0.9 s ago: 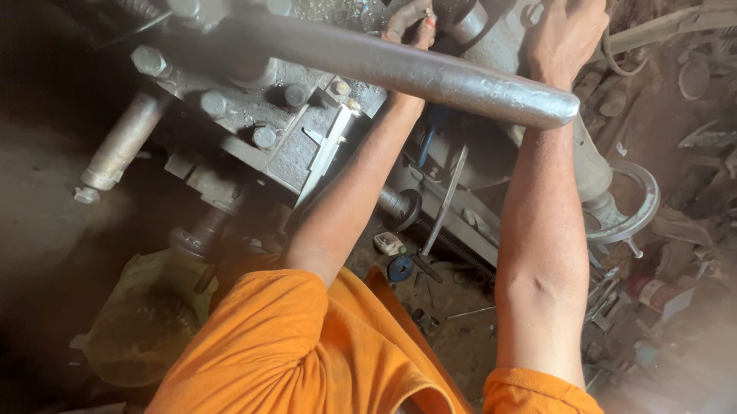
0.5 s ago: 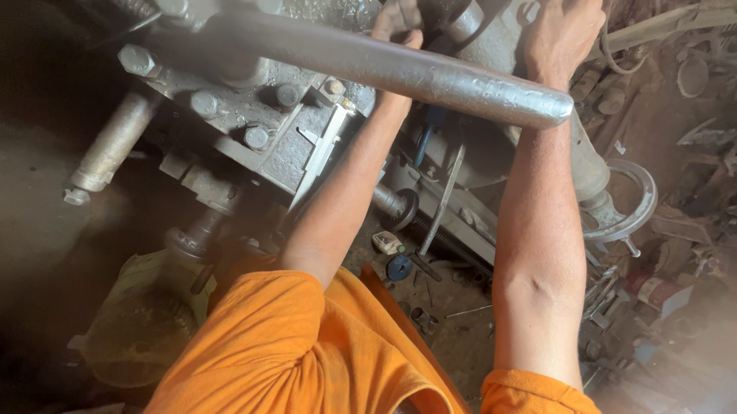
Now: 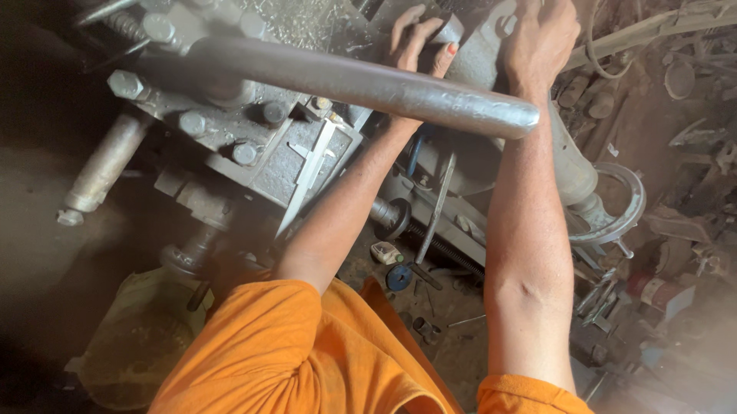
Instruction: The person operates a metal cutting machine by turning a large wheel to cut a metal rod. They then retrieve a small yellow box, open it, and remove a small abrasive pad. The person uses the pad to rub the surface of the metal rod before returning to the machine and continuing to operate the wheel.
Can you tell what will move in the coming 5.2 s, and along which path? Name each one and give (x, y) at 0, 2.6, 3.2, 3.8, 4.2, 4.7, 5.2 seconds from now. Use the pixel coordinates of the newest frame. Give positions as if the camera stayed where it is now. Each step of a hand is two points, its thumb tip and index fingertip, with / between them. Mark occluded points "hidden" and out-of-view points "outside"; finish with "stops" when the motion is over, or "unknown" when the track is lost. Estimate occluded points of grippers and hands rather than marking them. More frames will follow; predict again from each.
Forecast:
left hand: (463, 35)/(443, 8) (454, 23)/outside (457, 38)/(440, 8) (465, 28)/(460, 5) (460, 36)/(451, 16) (453, 29)/(444, 11) (448, 31)/(441, 10)
right hand: outside/(545, 6) (532, 4)/(538, 18) (537, 10)/(547, 29) outside outside outside outside

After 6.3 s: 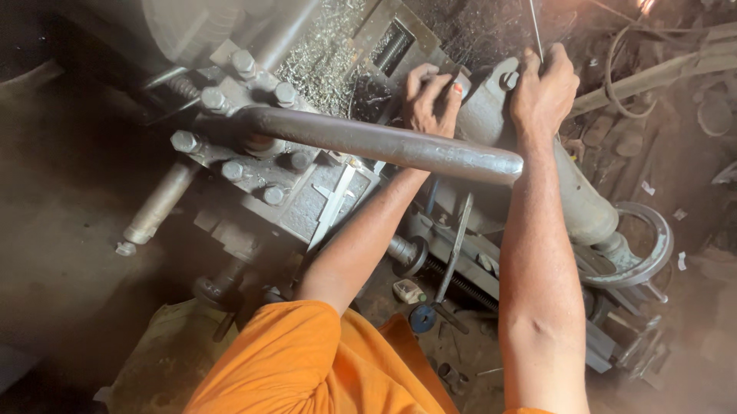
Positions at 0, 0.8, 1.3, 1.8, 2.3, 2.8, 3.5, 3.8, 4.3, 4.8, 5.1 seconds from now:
flat metal file: (537, 28) (536, 46) (540, 34) (541, 37) (536, 27) (532, 27) (525, 28) (523, 29) (529, 32) (583, 33) (605, 30)
left hand: (459, 89)/(451, 81) (452, 87)/(449, 78) (460, 83)/(452, 72) (442, 66)/(447, 67) (462, 38)/(445, 74) (456, 46)/(465, 68) (450, 58)/(445, 58) (453, 42)/(440, 37) (447, 51)/(447, 42) (475, 81)/(457, 74) (499, 114)/(455, 100)
right hand: (531, 51)/(541, 67) (528, 51)/(535, 56) (532, 48)/(539, 64) (534, 48)/(540, 63) (531, 41)/(541, 53) (526, 38)/(538, 37) (517, 34)/(529, 37) (511, 26)/(525, 14) (520, 34)/(535, 30) (569, 58)/(572, 59) (583, 71)/(578, 79)

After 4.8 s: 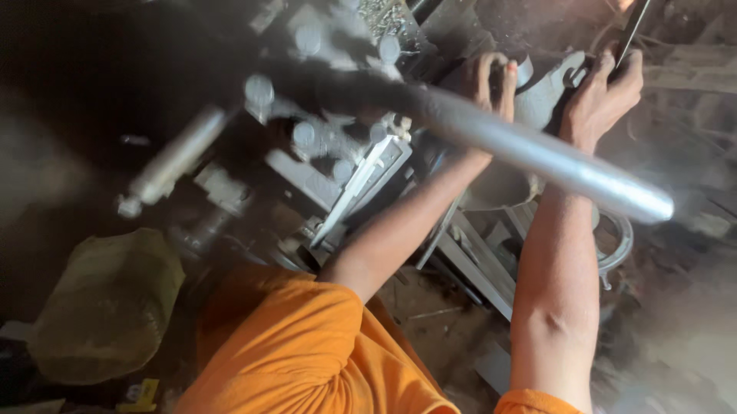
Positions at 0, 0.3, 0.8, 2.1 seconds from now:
flat metal file: (631, 32) (653, 36) (650, 45) (601, 50)
left hand: (528, 57)/(507, 43) (542, 101)/(500, 73) (541, 112)/(512, 77) (529, 65)/(498, 65)
right hand: (609, 55)/(609, 55) (618, 72)/(609, 79) (617, 69)/(602, 88) (592, 54)/(606, 57)

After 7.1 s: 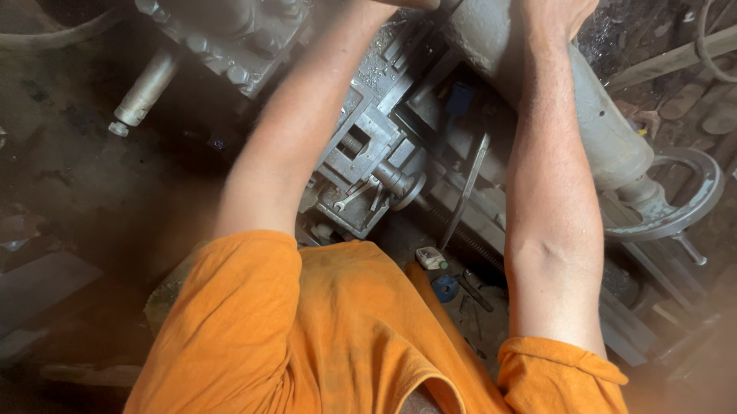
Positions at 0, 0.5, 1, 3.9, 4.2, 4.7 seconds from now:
flat metal file: hidden hidden hidden hidden (346, 218) (359, 175)

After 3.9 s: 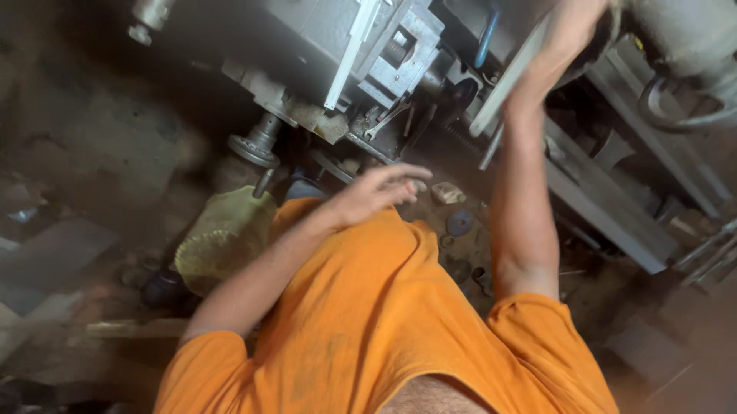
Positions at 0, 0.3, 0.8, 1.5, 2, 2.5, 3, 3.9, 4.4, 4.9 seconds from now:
flat metal file: hidden (394, 131) (404, 81) (407, 133) (407, 133) (407, 133) hidden hidden hidden hidden
left hand: (416, 189)/(430, 172) (382, 170)/(386, 156) (352, 128)/(355, 121) (313, 258)/(316, 246) (312, 309)/(314, 290) (332, 303)/(332, 286) (338, 344)/(333, 330) (478, 396)/(480, 384) (451, 383)/(458, 366) (450, 381)/(455, 366)

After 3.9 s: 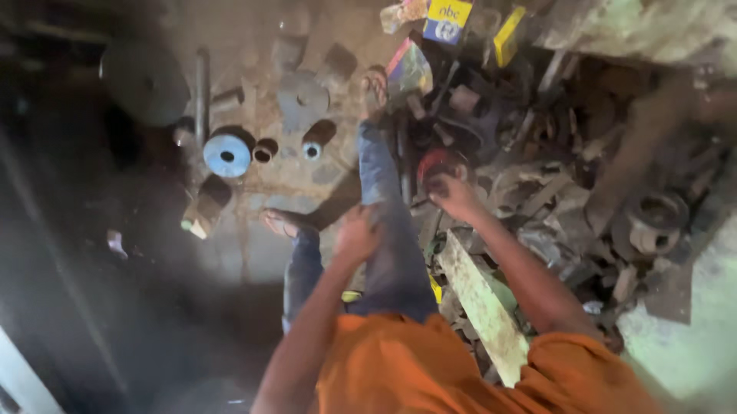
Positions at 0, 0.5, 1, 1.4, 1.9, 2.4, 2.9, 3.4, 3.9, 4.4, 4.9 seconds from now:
yellow and blue nbc cardboard box: (447, 20) (439, 29) (439, 46) (393, 93) (315, 283) (284, 342) (323, 322) (335, 342) (314, 323) (328, 318) (394, 246)
yellow cardboard flap: hidden hidden hidden hidden hidden hidden hidden hidden hidden outside (233, 409)
left hand: (388, 220)/(377, 195) (423, 164)/(400, 141) (419, 169)/(401, 148) (370, 159)/(343, 124) (252, 373)/(228, 360) outside outside outside outside/(260, 394) outside outside/(204, 413)
right hand: (423, 193)/(424, 176) (421, 3)/outside outside/(433, 8) (401, 112)/(406, 109) (287, 390)/(254, 354) outside (286, 405)/(276, 368) (263, 413)/(255, 392) (253, 402)/(250, 360) (263, 359)/(279, 323) (360, 215)/(370, 188)

